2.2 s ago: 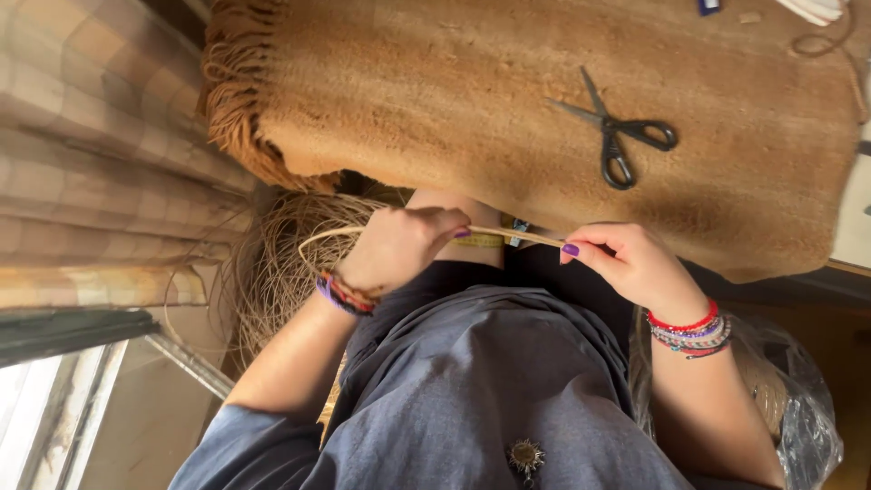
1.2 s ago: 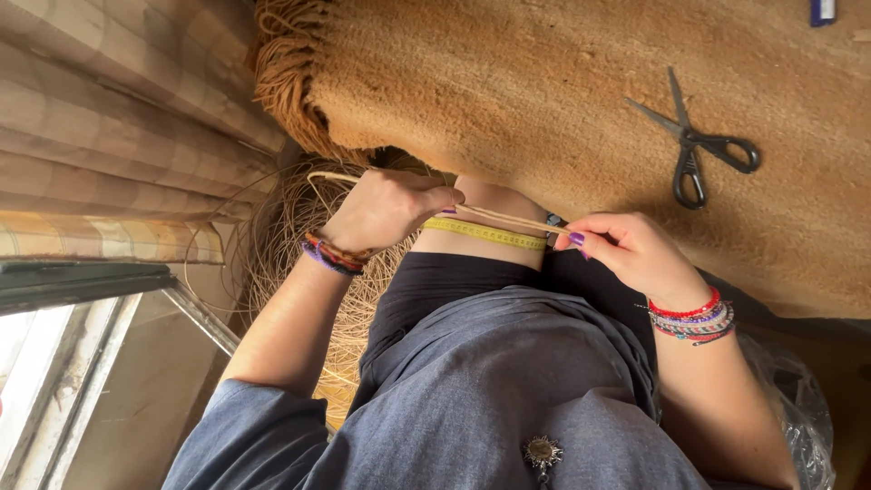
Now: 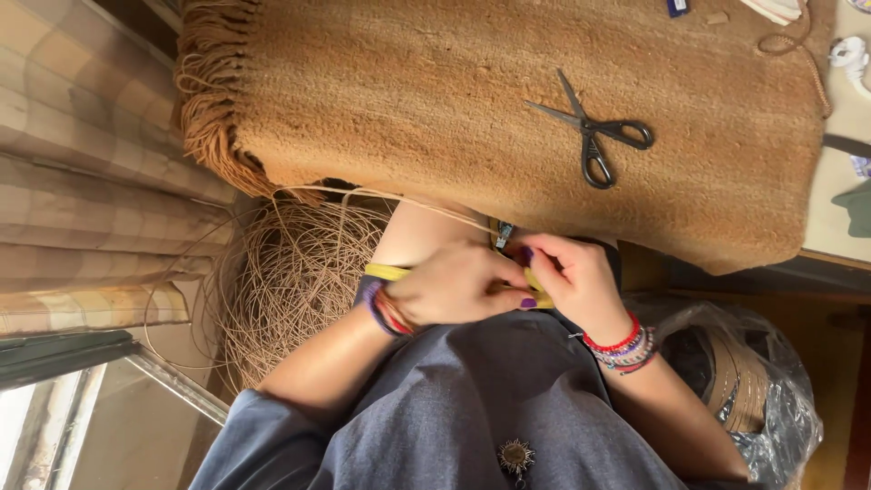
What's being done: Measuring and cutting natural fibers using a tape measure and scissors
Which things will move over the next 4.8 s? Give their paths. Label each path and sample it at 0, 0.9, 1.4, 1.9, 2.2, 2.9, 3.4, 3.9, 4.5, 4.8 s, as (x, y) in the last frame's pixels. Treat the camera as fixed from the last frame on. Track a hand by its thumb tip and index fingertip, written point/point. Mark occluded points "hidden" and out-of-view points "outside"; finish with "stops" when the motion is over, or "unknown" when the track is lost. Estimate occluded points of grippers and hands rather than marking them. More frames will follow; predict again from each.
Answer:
yellow tape measure: (536, 289) (537, 291) (521, 283) (513, 254) (507, 255) (497, 256) (478, 234) (503, 262) (499, 262) (490, 265)
bunch of tan fiber strands: (442, 211) (439, 223) (443, 208) (443, 207) (438, 213) (424, 211) (345, 179) (391, 140) (243, 280) (221, 286)
left hand: (521, 298)/(532, 294) (522, 294)/(529, 287) (500, 277)/(505, 265) (509, 255)/(511, 247) (506, 256)/(512, 245) (492, 246)/(496, 255) (372, 187)/(379, 194) (484, 240)/(475, 235) (458, 257)/(465, 255) (419, 251)/(425, 251)
right hand: (534, 251)/(516, 243) (537, 266)/(519, 260) (535, 254)/(521, 243) (526, 240)/(513, 227) (517, 241)/(501, 226) (506, 254)/(499, 225) (579, 263)/(569, 264) (538, 265)/(531, 273) (545, 262)/(533, 265) (560, 265)/(549, 267)

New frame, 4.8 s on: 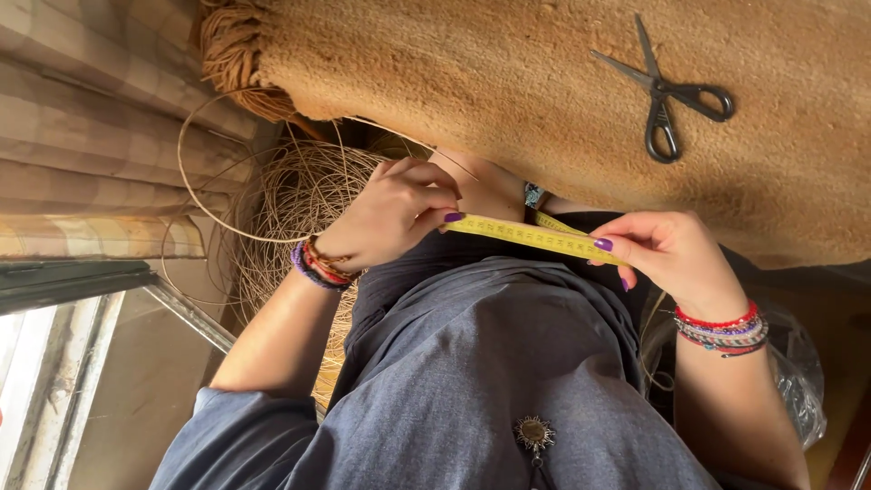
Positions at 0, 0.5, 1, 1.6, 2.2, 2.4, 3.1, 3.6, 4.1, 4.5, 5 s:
black-handled scissors: (659, 87) (659, 87) (659, 87) (659, 87) (660, 90) (662, 98) (592, 264) (580, 240) (583, 247) (630, 124) (644, 117)
yellow tape measure: (528, 235) (527, 232) (466, 232) (497, 245) (405, 252) stops
bunch of tan fiber strands: (238, 231) (217, 232) (193, 238) (314, 291) (543, 197) (556, 177) (563, 164) (566, 218) (513, 261) (504, 244) (568, 166)
left hand: (453, 214)/(458, 214) (426, 207)/(429, 209) (389, 207)/(394, 212) (510, 232)/(496, 244) (512, 199)/(516, 198) (525, 187)/(533, 184) (535, 180)/(553, 187) (556, 222)/(568, 233) (551, 237)/(538, 263) (532, 222)/(523, 244) (567, 184)/(572, 184)
right hand: (603, 243)/(589, 243) (610, 244)/(595, 243) (560, 241)/(552, 234) (530, 232)/(528, 229) (666, 145)/(697, 91) (668, 155)/(698, 104) (588, 325)/(569, 277) (554, 292)/(558, 263) (569, 292)/(566, 286) (633, 167)/(654, 116) (598, 212)/(574, 211)

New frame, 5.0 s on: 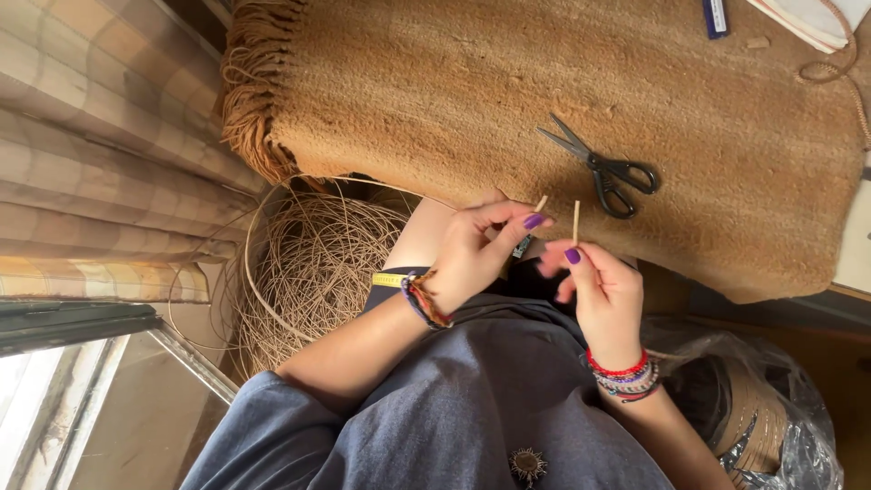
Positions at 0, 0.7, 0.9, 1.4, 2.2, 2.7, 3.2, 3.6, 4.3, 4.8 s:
bunch of tan fiber strands: (539, 207) (546, 247) (536, 231) (552, 267) (553, 273) (566, 238) (573, 269) (550, 253) (534, 233) (554, 237)
left hand: (537, 222)/(542, 222) (556, 226)/(556, 223) (509, 186)/(520, 185) (479, 208)/(439, 160) (438, 261)/(454, 234) (442, 228)/(451, 222) (541, 290)/(543, 277) (472, 260)/(464, 215) (446, 230)/(448, 223) (446, 234)/(465, 230)
right hand: (570, 248)/(548, 247) (548, 249)/(534, 246) (555, 254)/(545, 272) (609, 294)/(597, 309) (651, 297)/(640, 306) (694, 274)/(683, 287) (579, 281)/(577, 289) (631, 273)/(622, 278) (650, 261)/(641, 271) (663, 264)/(657, 268)

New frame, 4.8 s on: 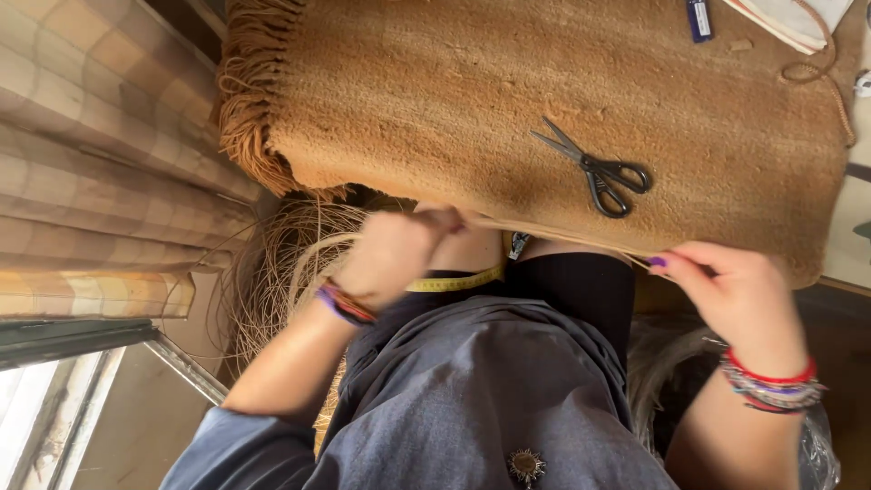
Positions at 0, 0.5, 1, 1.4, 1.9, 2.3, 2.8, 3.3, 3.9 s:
bunch of tan fiber strands: (551, 235) (572, 267) (543, 249) (545, 272) (514, 244) (552, 268) (527, 252) (494, 237) (556, 249)
left hand: (444, 235)/(463, 230) (565, 286)/(557, 262) (481, 264)/(464, 227) (496, 266)/(518, 260) (385, 215)/(406, 207) (538, 277)/(545, 257) (433, 237)/(437, 230) (370, 206)/(360, 212) (532, 263)/(530, 264)
right hand: (659, 260)/(653, 264) (586, 271)/(582, 278) (605, 265)/(598, 270) (584, 286)/(575, 286) (623, 282)/(613, 291) (559, 275)/(567, 289) (621, 278)/(610, 286) (621, 283)/(611, 293) (603, 220)/(599, 200)

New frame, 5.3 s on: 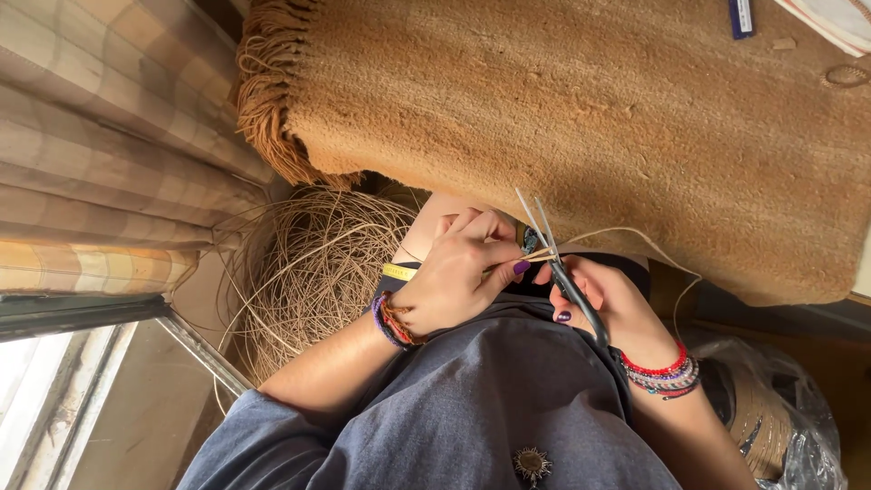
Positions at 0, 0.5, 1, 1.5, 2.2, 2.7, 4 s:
black-handled scissors: (559, 269) (560, 274) (568, 263) (628, 159) stops
bunch of tan fiber strands: (536, 256) (541, 263) (540, 258) (539, 252) (544, 183) (554, 184) (565, 250)
left hand: (524, 265)/(512, 278) (528, 273)/(516, 291) (524, 271)/(521, 296) (528, 262)/(534, 283) (547, 194)/(570, 194) (549, 188)/(572, 201) (453, 225)/(460, 214)
right hand: (543, 315)/(543, 291) (544, 313)/(546, 291) (570, 303)/(569, 307) (640, 196)/(640, 158) (550, 250)/(539, 266) (559, 230)/(550, 218) (676, 288)/(681, 308)

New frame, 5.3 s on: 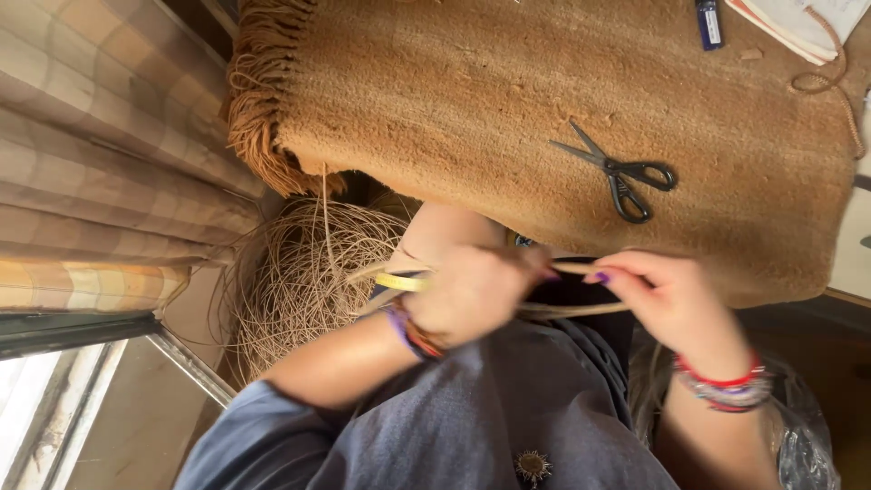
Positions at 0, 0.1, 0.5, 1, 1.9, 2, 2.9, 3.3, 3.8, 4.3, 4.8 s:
bunch of tan fiber strands: (572, 269) (569, 256) (547, 269) (551, 243) (533, 238) (527, 253) (535, 276) (544, 234) (553, 261) (548, 262) (541, 249)
left hand: (530, 272)/(535, 265) (478, 249)/(498, 245) (472, 276)/(481, 253) (433, 227)/(434, 225) (425, 223)/(427, 214) (450, 242)/(433, 248) (535, 288)/(516, 266) (418, 222)/(417, 219) (529, 269)/(537, 254) (544, 275)/(543, 241) (446, 240)/(466, 228)
right hand: (608, 275)/(594, 272) (652, 270)/(636, 264) (628, 282)/(612, 284) (676, 285)/(659, 285) (649, 271)/(635, 270) (619, 272)/(606, 270) (574, 279)/(572, 278) (669, 273)/(660, 272) (572, 266)/(562, 265) (564, 267)/(560, 269) (626, 271)/(615, 284)

